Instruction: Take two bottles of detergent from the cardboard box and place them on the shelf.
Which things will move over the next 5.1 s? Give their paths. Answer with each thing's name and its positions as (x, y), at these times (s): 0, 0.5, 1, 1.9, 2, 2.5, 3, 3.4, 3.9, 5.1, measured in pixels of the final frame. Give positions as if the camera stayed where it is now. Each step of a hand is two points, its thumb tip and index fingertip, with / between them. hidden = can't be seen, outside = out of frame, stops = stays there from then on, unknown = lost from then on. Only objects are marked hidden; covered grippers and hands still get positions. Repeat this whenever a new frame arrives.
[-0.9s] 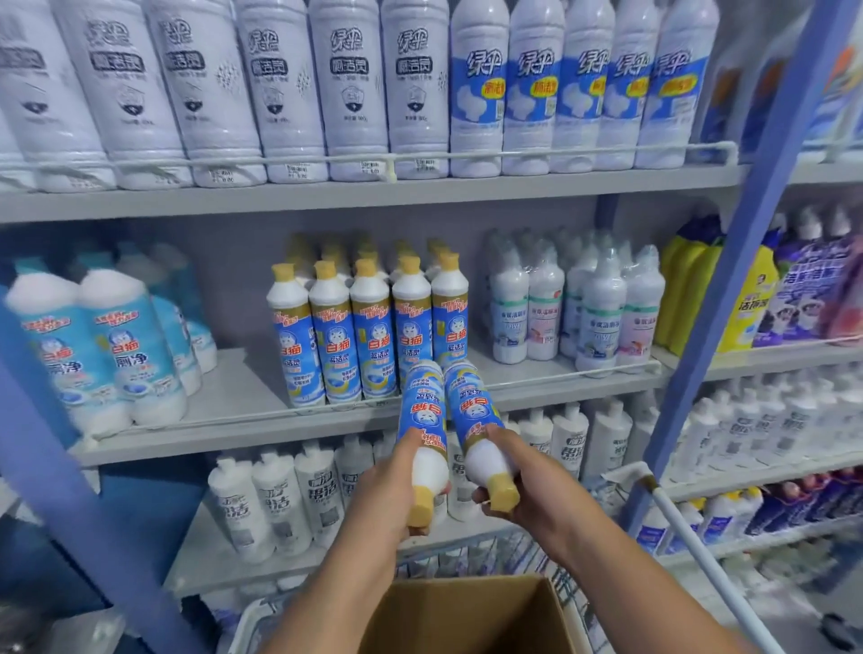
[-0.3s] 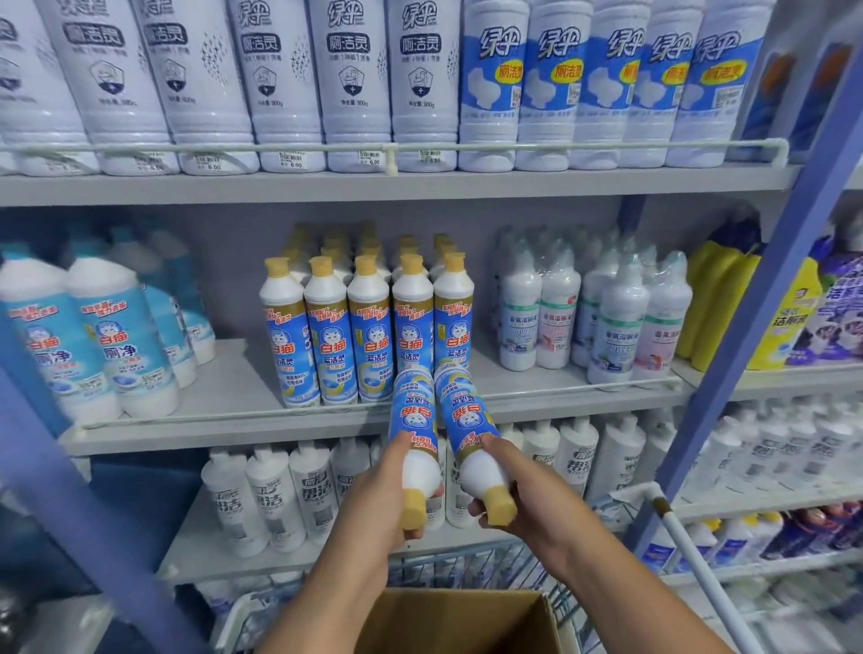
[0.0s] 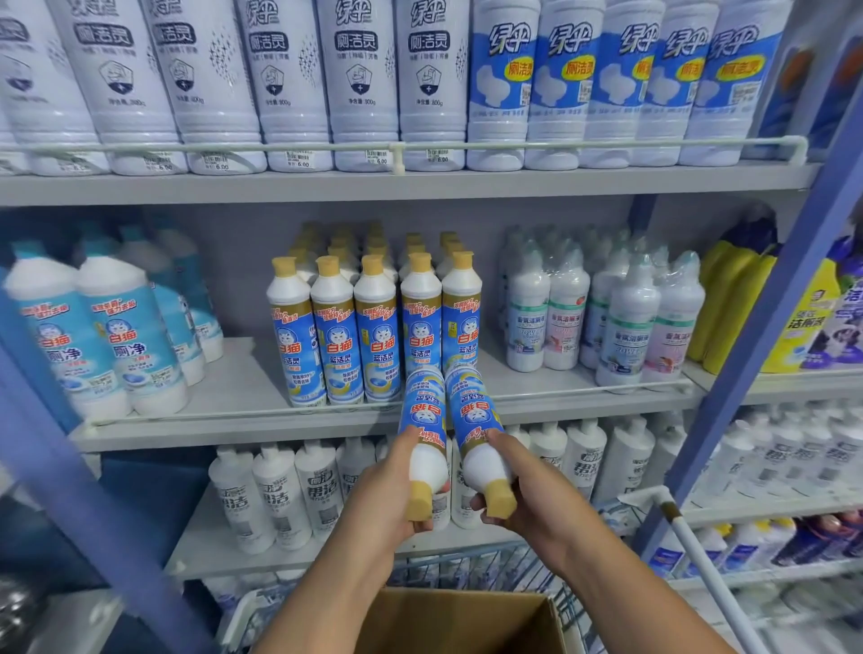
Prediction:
white detergent bottle with blue label and yellow cap: (423, 434) (426, 419) (424, 409) (423, 343) stops
white detergent bottle with blue label and yellow cap: (476, 432) (478, 414) (479, 403) (459, 336) (459, 333) (455, 326) (454, 324) (458, 326) stops
left hand: (416, 425)/(431, 455) (419, 404)/(434, 437) (437, 406)/(420, 397) (446, 273)/(419, 308) (442, 269)/(413, 296) (436, 259)/(417, 277) (411, 262)/(427, 252) (430, 269)/(414, 260) (432, 271)/(424, 261) (436, 268)/(423, 259)
right hand: (486, 432)/(469, 452) (483, 415)/(473, 438) (475, 415)/(478, 405) (452, 278)/(455, 301) (455, 268)/(463, 298) (451, 262)/(472, 289) (443, 261)/(462, 264) (459, 258)/(451, 253) (455, 266)/(461, 261) (456, 266)/(462, 262)

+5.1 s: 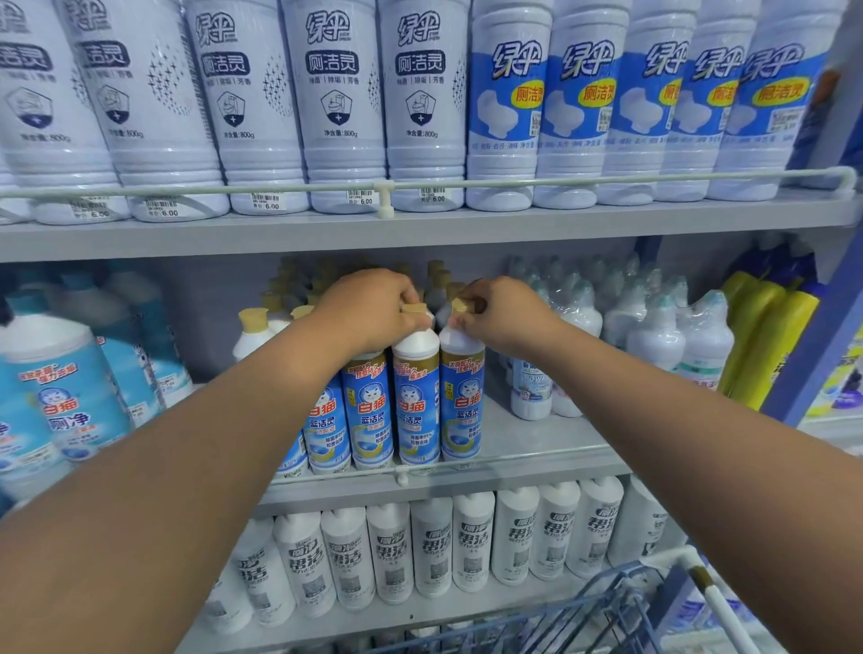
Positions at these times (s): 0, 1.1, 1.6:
left hand: (432, 318)/(417, 305) (233, 333)/(271, 352) (223, 342)/(278, 362)
right hand: (455, 314)/(461, 307) (493, 322)/(464, 336) (484, 328)/(445, 350)

